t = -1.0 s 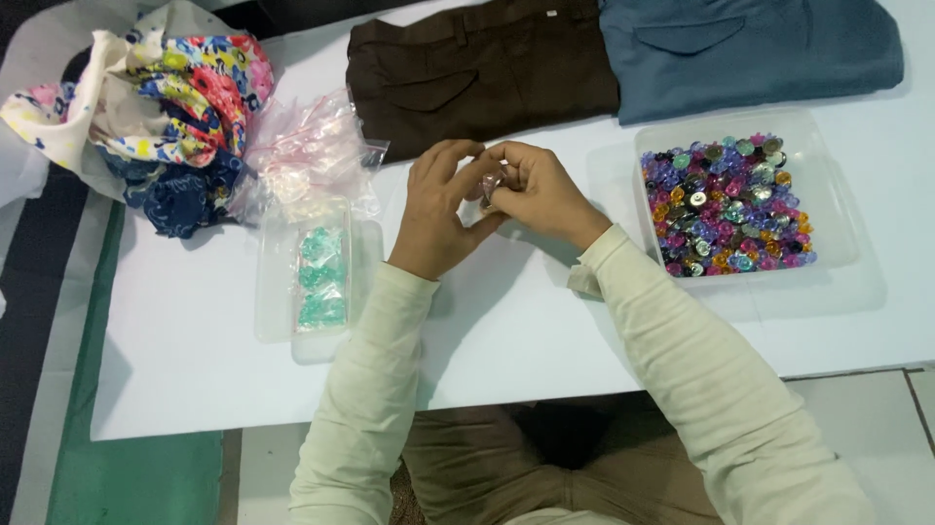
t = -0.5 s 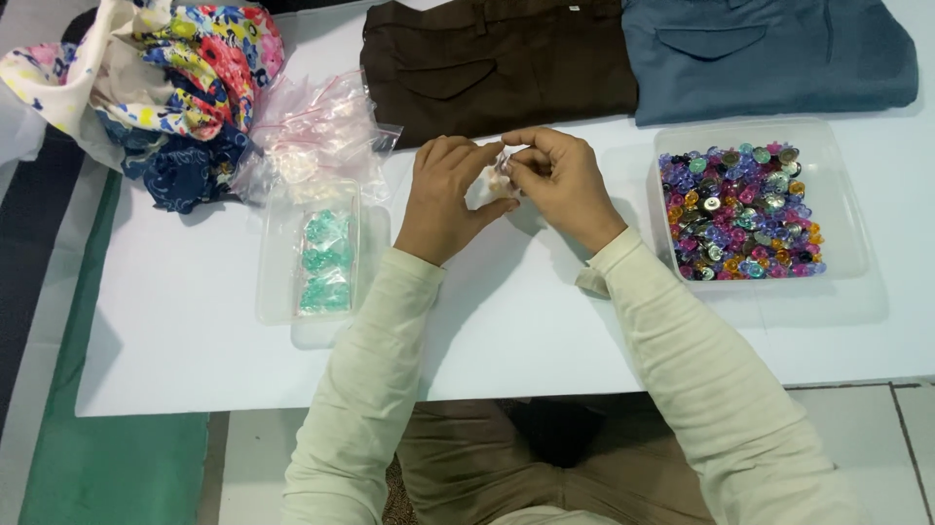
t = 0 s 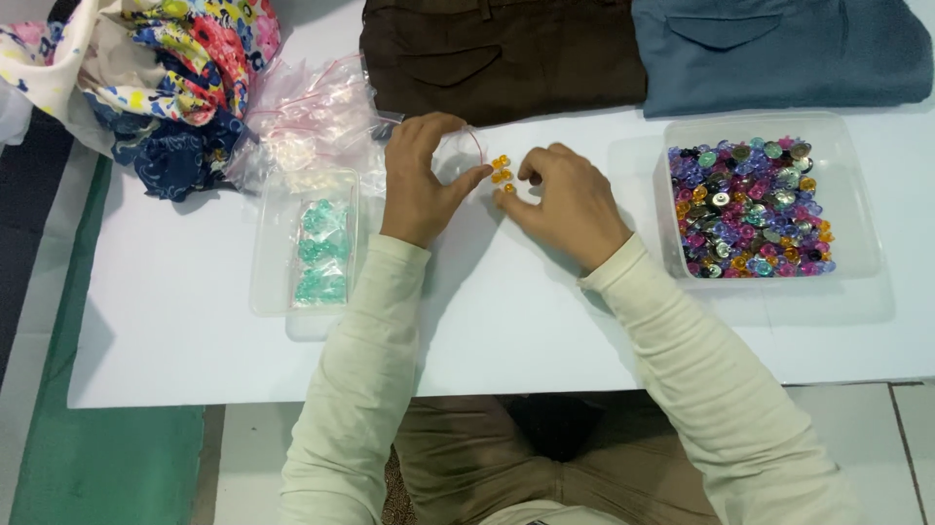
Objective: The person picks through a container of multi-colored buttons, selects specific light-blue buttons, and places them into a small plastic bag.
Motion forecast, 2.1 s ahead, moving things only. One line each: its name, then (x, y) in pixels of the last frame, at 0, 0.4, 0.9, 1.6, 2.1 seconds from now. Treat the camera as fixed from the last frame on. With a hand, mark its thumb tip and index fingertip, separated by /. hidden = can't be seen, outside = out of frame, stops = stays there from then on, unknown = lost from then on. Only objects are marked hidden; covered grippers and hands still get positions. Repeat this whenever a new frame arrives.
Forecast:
orange button: (498, 178) (498, 178) (498, 178) (498, 178) (484, 197)
left hand: (491, 166)/(464, 125) (498, 169)/(469, 129) (508, 179)/(482, 133) (490, 153)/(451, 118) (491, 154)/(452, 119)
right hand: (503, 195)/(525, 180) (504, 203)/(517, 192) (516, 145)/(518, 141) (494, 198)/(489, 182) (500, 197)/(493, 196)

